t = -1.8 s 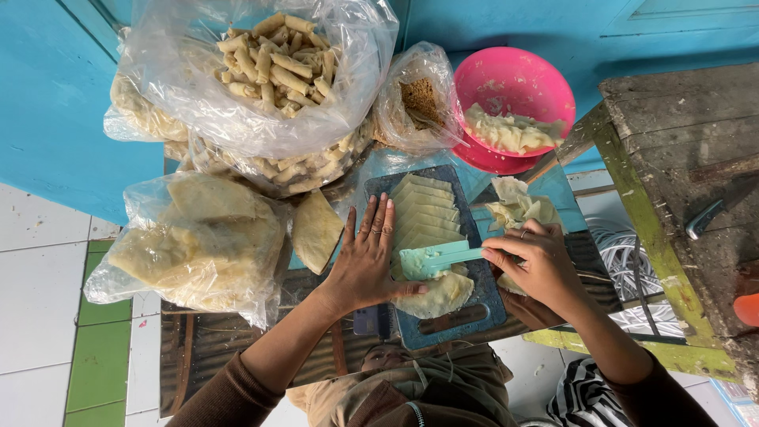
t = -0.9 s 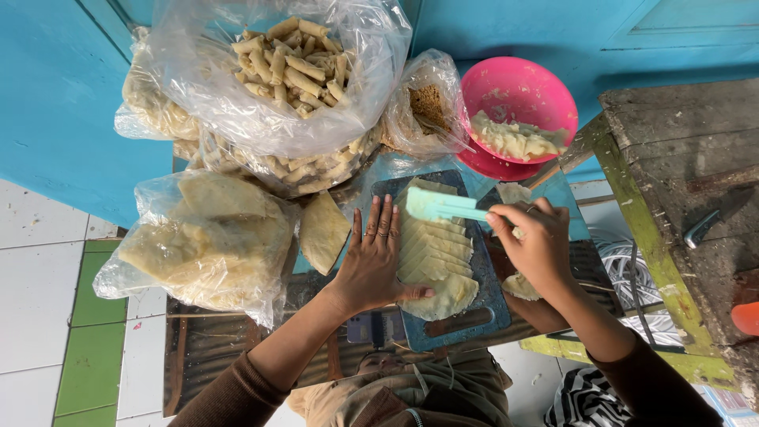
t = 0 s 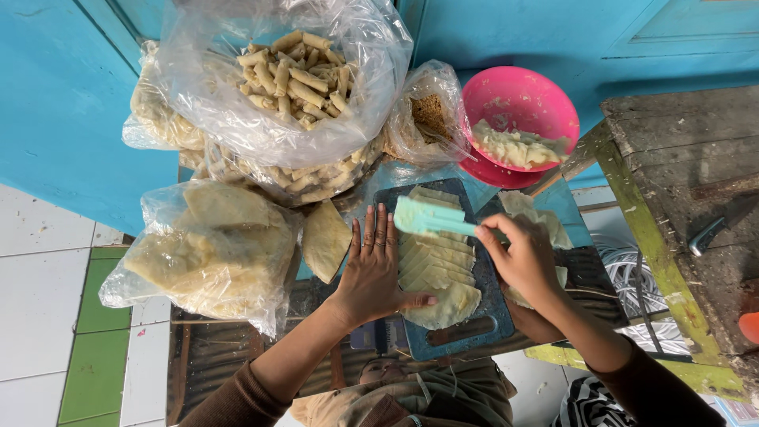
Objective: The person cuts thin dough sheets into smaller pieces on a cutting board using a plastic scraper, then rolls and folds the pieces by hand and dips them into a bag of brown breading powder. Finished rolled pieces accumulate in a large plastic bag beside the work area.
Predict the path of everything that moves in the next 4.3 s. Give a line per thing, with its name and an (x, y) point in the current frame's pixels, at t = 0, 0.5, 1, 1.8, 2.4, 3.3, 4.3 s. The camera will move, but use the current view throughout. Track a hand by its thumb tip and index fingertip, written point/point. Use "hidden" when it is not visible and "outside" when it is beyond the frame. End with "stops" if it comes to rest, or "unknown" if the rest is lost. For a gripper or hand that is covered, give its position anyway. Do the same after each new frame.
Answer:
mint green plastic spatula: (436, 221) (443, 206) (521, 123) (494, 145) (436, 224) (430, 223) (437, 211)
left hand: (435, 303)/(383, 217) (435, 300)/(387, 215) (426, 282)/(388, 216) (424, 279)/(387, 217) (415, 262)/(393, 217) (416, 263)/(407, 234) (420, 266)/(409, 241)
right hand: (478, 229)/(487, 227) (482, 224)/(490, 222) (546, 167)/(550, 159) (511, 184)/(514, 182) (483, 244)/(482, 231) (476, 234)/(474, 225) (479, 225)/(481, 215)

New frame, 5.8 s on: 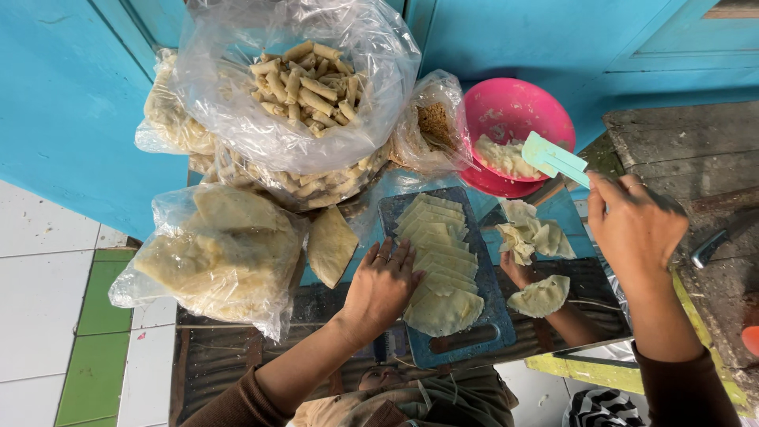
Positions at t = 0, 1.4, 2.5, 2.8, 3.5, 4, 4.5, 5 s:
mint green plastic spatula: (559, 160) (450, 223) (450, 198) (461, 190) (462, 189) (456, 230) (458, 243) (447, 216)
left hand: (421, 275)/(409, 248) (422, 272)/(409, 244) (416, 265)/(404, 236) (417, 263)/(405, 233) (416, 262)/(405, 232) (414, 263)/(406, 234) (415, 262)/(398, 228) (414, 261)/(391, 227)
right hand: (600, 186)/(595, 179) (509, 230)/(493, 217) (492, 214)/(490, 202) (503, 209)/(500, 198) (507, 200)/(504, 193) (509, 243)/(503, 231) (512, 256)/(506, 244) (493, 226)/(487, 216)

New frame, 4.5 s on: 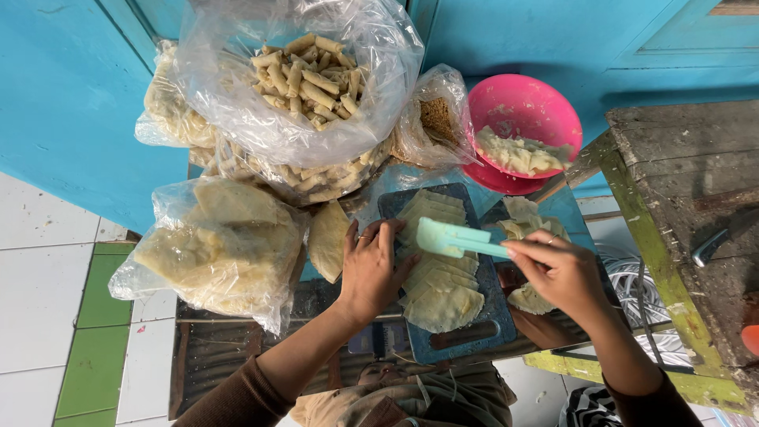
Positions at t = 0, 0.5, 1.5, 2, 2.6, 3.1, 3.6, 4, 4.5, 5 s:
mint green plastic spatula: (459, 240) (448, 212) (459, 248) (486, 224) (480, 246) (465, 284) (494, 276) (475, 282) (480, 298) (494, 289)
left hand: (415, 258)/(398, 224) (414, 257)/(392, 222) (423, 283)/(404, 234) (421, 282)/(402, 234) (425, 295)/(403, 233) (425, 303)/(403, 234) (425, 303)/(403, 233) (425, 310)/(404, 233) stops
right hand: (513, 253)/(506, 240) (494, 223)/(488, 213) (504, 274)/(502, 261) (530, 257)/(529, 243) (522, 284)/(520, 267) (518, 326)/(512, 303) (543, 320)/(540, 300) (529, 324)/(524, 303) (532, 335)/(530, 318) (537, 337)/(538, 321)

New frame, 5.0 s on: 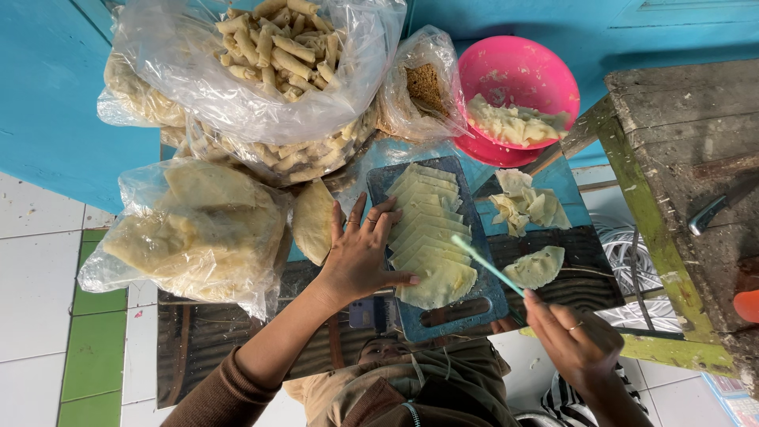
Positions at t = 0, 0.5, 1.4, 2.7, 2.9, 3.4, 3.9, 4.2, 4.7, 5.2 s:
mint green plastic spatula: (487, 264) (568, 97) (553, 114) stops
small clear plastic spoon: (435, 113) (435, 113) (436, 116) (448, 120) (442, 118) (437, 118) (441, 115) (446, 113) (451, 111) (450, 255)
left hand: (417, 289)/(395, 211) (416, 284)/(393, 210) (397, 238)/(401, 224) (400, 252)/(403, 243) (397, 253)/(403, 241) (392, 249)/(398, 237) (395, 243)/(399, 234) (394, 242)/(396, 233) (391, 231)/(394, 223) (395, 279)/(370, 275)
right hand: (531, 311)/(532, 295) (594, 128)/(596, 116) (460, 131)/(465, 126) (465, 140)/(465, 129) (468, 139)/(466, 129) (470, 134)/(467, 126) (477, 124)/(472, 116) (481, 123)/(475, 116) (493, 123)/(488, 115) (499, 258)/(492, 247)

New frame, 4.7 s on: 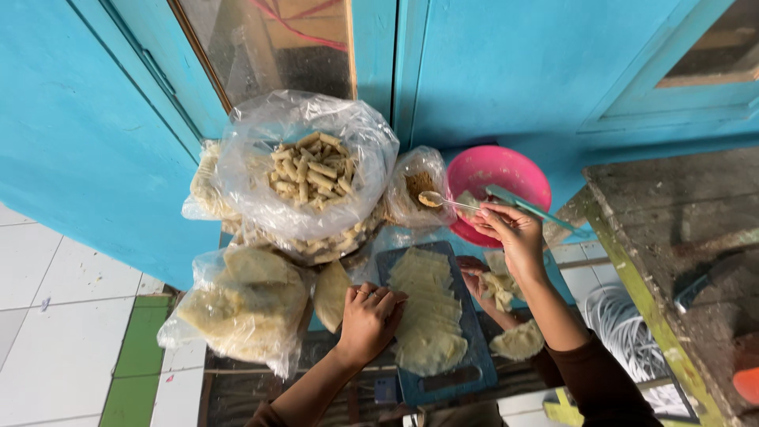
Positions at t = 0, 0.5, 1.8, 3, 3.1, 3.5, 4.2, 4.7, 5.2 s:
small clear plastic spoon: (447, 203) (454, 323) (459, 357) hidden hidden hidden hidden hidden hidden
left hand: (401, 303)/(403, 296) (405, 348)/(382, 344) (410, 350)/(405, 345) (423, 366)/(416, 345) (426, 365)/(417, 349) (426, 374)/(421, 357) (419, 379)/(425, 356) (419, 350)/(419, 347) (424, 353)/(416, 337)
right hand: (487, 210)/(482, 203) (503, 330)/(496, 319) (512, 364)/(507, 357) (460, 347)/(470, 341) (460, 347)/(469, 339) (447, 349)/(450, 333) (440, 373)/(435, 354) (436, 369)/(433, 352) (436, 349)/(440, 333)

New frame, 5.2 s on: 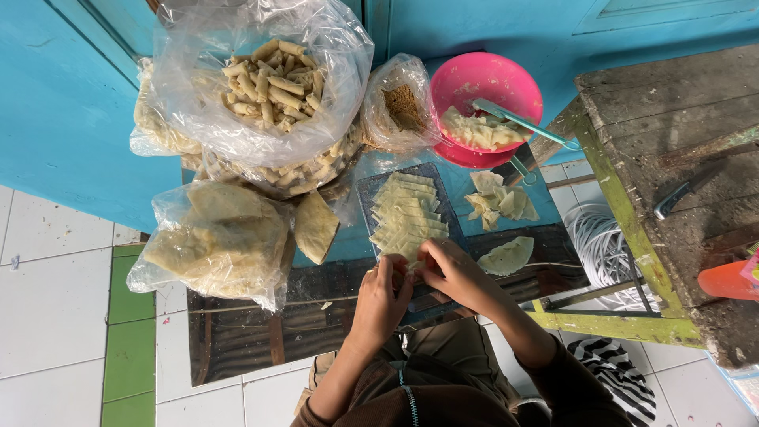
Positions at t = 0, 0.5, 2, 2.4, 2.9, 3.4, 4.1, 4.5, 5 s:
thin dough wrapper: (413, 266) (416, 274) (414, 261) (411, 255) (414, 247) (461, 215) (456, 221) (427, 227) (414, 235)
left hand: (411, 279)/(403, 264) (408, 279)/(407, 272) (404, 265)/(405, 256) (408, 265)/(398, 247) (408, 263)/(396, 247) (412, 269)/(405, 264) (423, 258)/(413, 245) (438, 236)/(431, 220) (426, 252)/(416, 209)
right hand: (422, 273)/(426, 258) (429, 275)/(426, 265) (422, 260)/(423, 250) (436, 263)/(423, 250) (435, 248)/(427, 234) (473, 229)/(473, 216) (475, 230)/(474, 219) (451, 236)/(447, 228) (439, 238)/(435, 229)

